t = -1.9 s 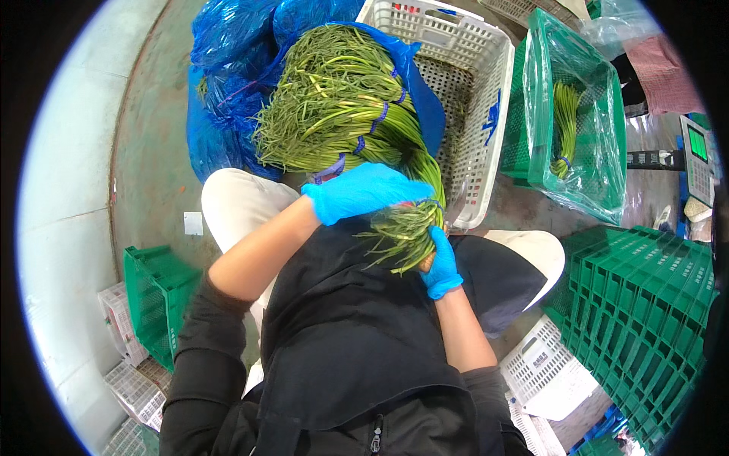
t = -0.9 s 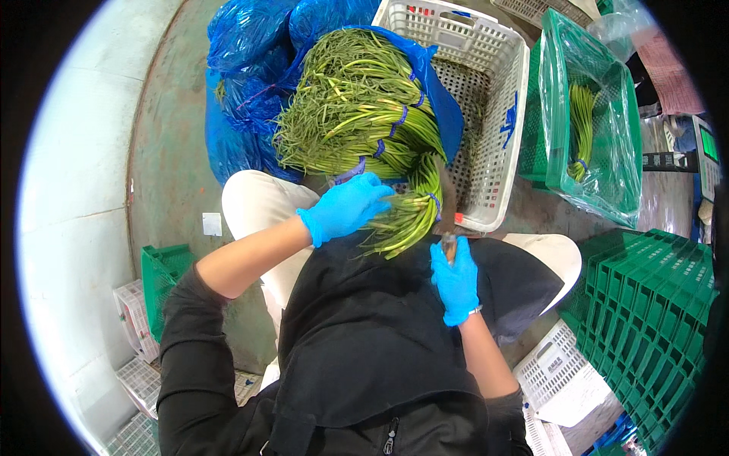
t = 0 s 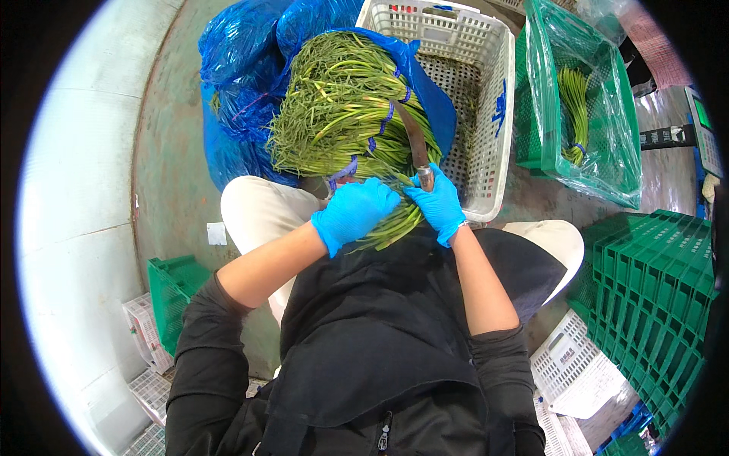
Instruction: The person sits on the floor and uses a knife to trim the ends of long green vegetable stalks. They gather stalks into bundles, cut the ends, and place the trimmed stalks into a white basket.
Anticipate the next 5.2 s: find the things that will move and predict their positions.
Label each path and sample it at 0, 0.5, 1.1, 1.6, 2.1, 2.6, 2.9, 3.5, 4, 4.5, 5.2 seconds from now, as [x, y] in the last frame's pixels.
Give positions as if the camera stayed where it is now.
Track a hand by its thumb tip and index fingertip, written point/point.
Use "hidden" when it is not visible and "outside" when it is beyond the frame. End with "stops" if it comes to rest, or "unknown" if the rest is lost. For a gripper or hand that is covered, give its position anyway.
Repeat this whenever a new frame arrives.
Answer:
tied bundle of garlic scapes: [412, 198] [413, 193] [422, 186] [414, 186] [408, 190] [402, 185] [408, 184] [432, 193] [431, 194] [434, 195] [444, 198]
curved knife with wooden handle: [423, 166] [433, 204] [428, 249] [416, 254] [406, 256] [442, 235] [433, 195] [456, 207] [454, 209] [457, 208] [466, 205]
left hand: [381, 207]/[381, 202] [390, 205]/[384, 201] [390, 208]/[383, 206] [379, 215]/[374, 217] [379, 229]/[376, 225] [369, 127]/[366, 109] [371, 194]/[376, 173] [405, 184]/[403, 194] [398, 220]/[401, 198] [403, 212]/[408, 206] [435, 213]/[432, 222]
right hand: [407, 189]/[416, 175] [415, 211]/[429, 199] [428, 263]/[423, 267] [412, 268]/[415, 275] [400, 265]/[412, 277] [428, 254]/[431, 255] [404, 202]/[410, 201] [434, 216]/[434, 201] [431, 216]/[431, 199] [433, 220]/[434, 204] [435, 218]/[452, 212]

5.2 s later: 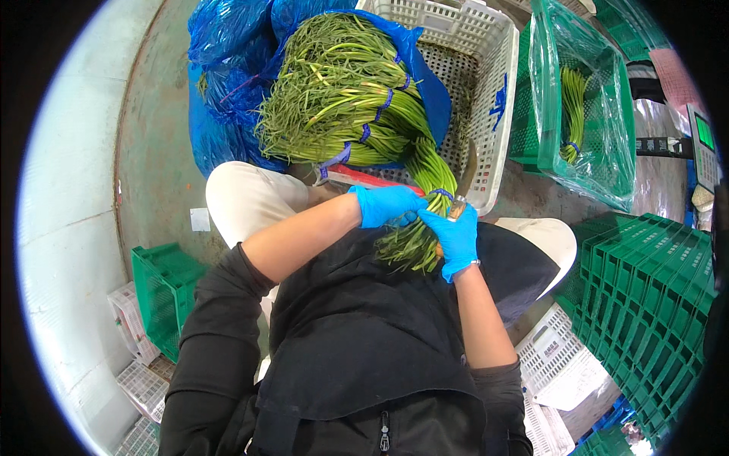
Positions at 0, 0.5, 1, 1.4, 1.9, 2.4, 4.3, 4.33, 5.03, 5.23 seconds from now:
tied bundle of garlic scapes: [439, 190] [435, 191] [434, 186] [430, 188] [419, 184] [411, 184] [427, 184] [426, 184] [429, 191] [436, 193]
curved knife with wooden handle: [460, 198] [456, 208] [453, 211] [448, 211] [442, 229] [415, 247] [453, 195] [451, 196] [444, 206] [438, 207]
left hand: [430, 205]/[426, 214] [414, 217]/[414, 212] [414, 211]/[423, 200] [418, 210]/[414, 205] [392, 204]/[390, 199] [381, 202]/[379, 200] [403, 203]/[414, 186] [403, 207]/[414, 190] [412, 212]/[422, 212] [413, 216]/[426, 212]
right hand: [428, 209]/[445, 204] [435, 229]/[457, 210] [437, 231]/[444, 216] [431, 226]/[435, 218] [429, 239]/[429, 243] [410, 261]/[416, 269] [441, 216]/[438, 199] [441, 217]/[436, 201] [428, 222]/[436, 214] [421, 228]/[436, 208]

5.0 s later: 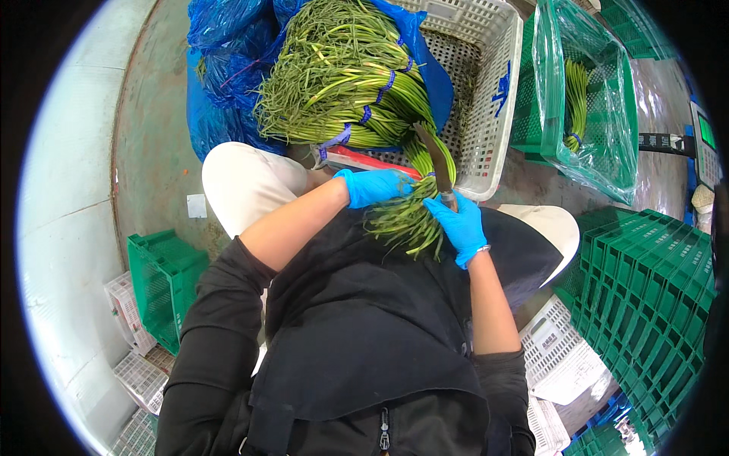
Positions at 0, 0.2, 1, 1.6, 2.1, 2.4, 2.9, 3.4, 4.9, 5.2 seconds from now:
tied bundle of garlic scapes: [431, 174] [437, 177] [435, 175] [437, 170] [433, 172] [433, 174] [432, 173] [439, 175] [422, 161] [422, 158]
curved knife with wooden handle: [445, 190] [439, 190] [457, 192] [459, 190] [452, 192] [444, 198] [449, 198] [437, 221] [442, 157] [446, 161]
left hand: [412, 196]/[423, 196] [414, 199]/[427, 196] [418, 218]/[435, 193] [422, 193]/[421, 198] [406, 194]/[412, 204] [410, 166]/[413, 217] [425, 187]/[425, 210] [419, 191]/[412, 213] [412, 95]/[403, 84] [377, 206]/[377, 193]
right hand: [429, 205]/[437, 199] [422, 211]/[437, 192] [441, 216]/[444, 194] [440, 210]/[443, 198] [435, 213]/[439, 198] [436, 219]/[444, 182] [436, 220]/[442, 191] [435, 231]/[442, 205] [419, 166]/[445, 164] [422, 165]/[441, 180]

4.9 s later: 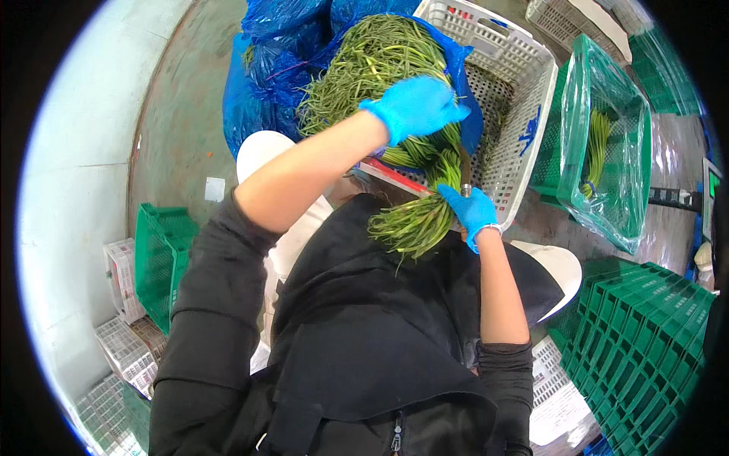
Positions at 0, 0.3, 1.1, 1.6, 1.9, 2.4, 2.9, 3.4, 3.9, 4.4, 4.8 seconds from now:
tied bundle of garlic scapes: [447, 187] [446, 184] [512, 199] [571, 188] [565, 185] [545, 186] [518, 175] [524, 131] [480, 121] [418, 139] [402, 131]
curved knife with wooden handle: [466, 186] [468, 191] hidden hidden hidden hidden hidden hidden hidden [467, 167] [435, 126]
left hand: [451, 123]/[444, 112] [400, 221]/[399, 209] [411, 243]/[409, 250] [500, 257]/[508, 253] [566, 312]/[588, 300] [538, 321]/[556, 314] [490, 107]/[532, 133] [479, 21]/[555, 47] [430, 33]/[482, 38] [371, 127]/[367, 146] [394, 116]/[385, 119]
right hand: [443, 191]/[466, 193] [446, 190]/[461, 208] [540, 239]/[522, 228] [580, 228]/[554, 209] [572, 242]/[556, 218] [550, 225]/[532, 212] [524, 241]/[517, 196] [501, 221]/[498, 191] [502, 201]/[489, 169] [447, 175]/[454, 172] [412, 132]/[414, 127]

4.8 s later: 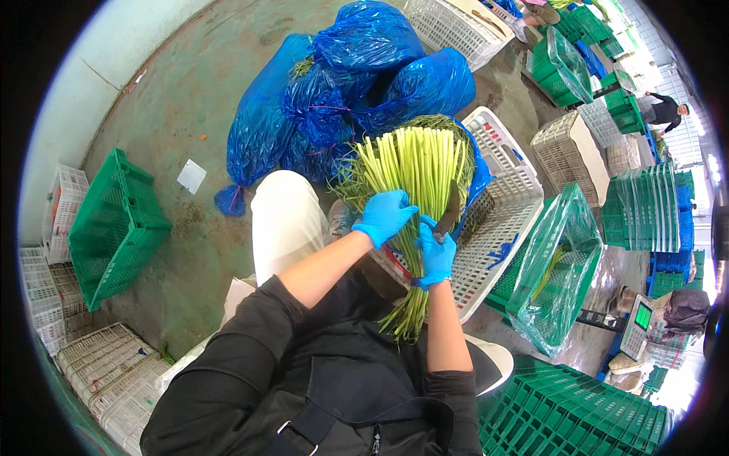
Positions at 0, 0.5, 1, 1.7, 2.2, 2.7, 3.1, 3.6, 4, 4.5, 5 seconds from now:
tied bundle of garlic scapes: [415, 222] [415, 228] [417, 229] [411, 222] [413, 227] [414, 221] [404, 218] [421, 227] stops
curved knife with wooden handle: [442, 229] [443, 231] [448, 230] [448, 220] [448, 225] [437, 229] [424, 196] [464, 204] [480, 225] [513, 238] [498, 238]
left hand: [416, 209]/[405, 206] [416, 193]/[413, 194] [428, 193]/[429, 200] [343, 68]/[340, 65] [425, 200]/[423, 192] [361, 96]/[363, 94] [397, 116]/[404, 116] [437, 172]/[442, 171] [450, 201]/[451, 200] [436, 170]/[440, 174] [429, 218]/[433, 218]
right hand: [423, 227]/[424, 222] [419, 230]/[420, 227] [427, 228]/[426, 225] [426, 218]/[421, 215] [427, 219]/[422, 218] [415, 228]/[415, 223] [402, 195]/[403, 186] [437, 198]/[433, 200] [455, 226]/[456, 224] [490, 244]/[490, 241] [480, 243]/[478, 236]

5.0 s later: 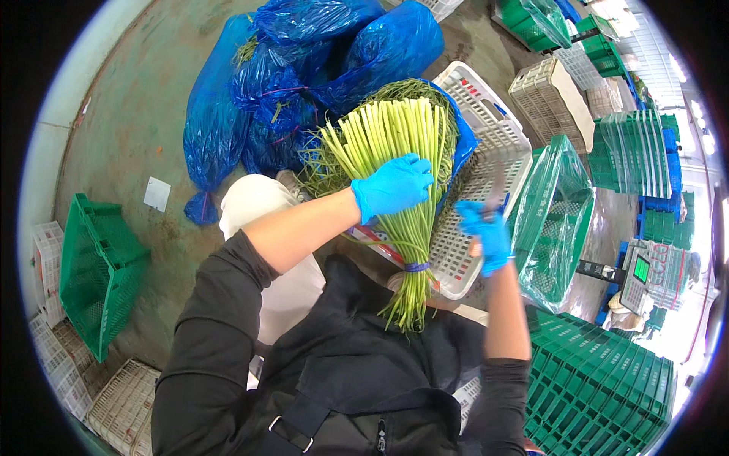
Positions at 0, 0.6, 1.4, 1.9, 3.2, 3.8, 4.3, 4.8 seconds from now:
tied bundle of garlic scapes: [410, 217] [408, 216] [407, 213] [403, 211] [404, 206] [407, 208] [411, 210] [469, 245]
curved knife with wooden handle: [491, 207] [444, 215] [450, 218] [444, 197] [446, 170] [461, 193] [435, 243] hidden
single garlic scape stalk: hidden hidden [277, 106] [268, 149] stops
left hand: [414, 197]/[418, 196] [419, 186]/[425, 178] [338, 67]/[337, 61] [404, 192]/[417, 180] [405, 146]/[399, 118] [361, 156]/[345, 174] [402, 225]/[393, 224] [371, 233]/[390, 240]
right hand: [472, 215]/[469, 206] [421, 216]/[425, 209] [426, 218]/[430, 209] [426, 198]/[438, 189] [446, 175]/[440, 172] [448, 195]/[452, 194] [413, 255]/[421, 236] [485, 263]/[458, 256]

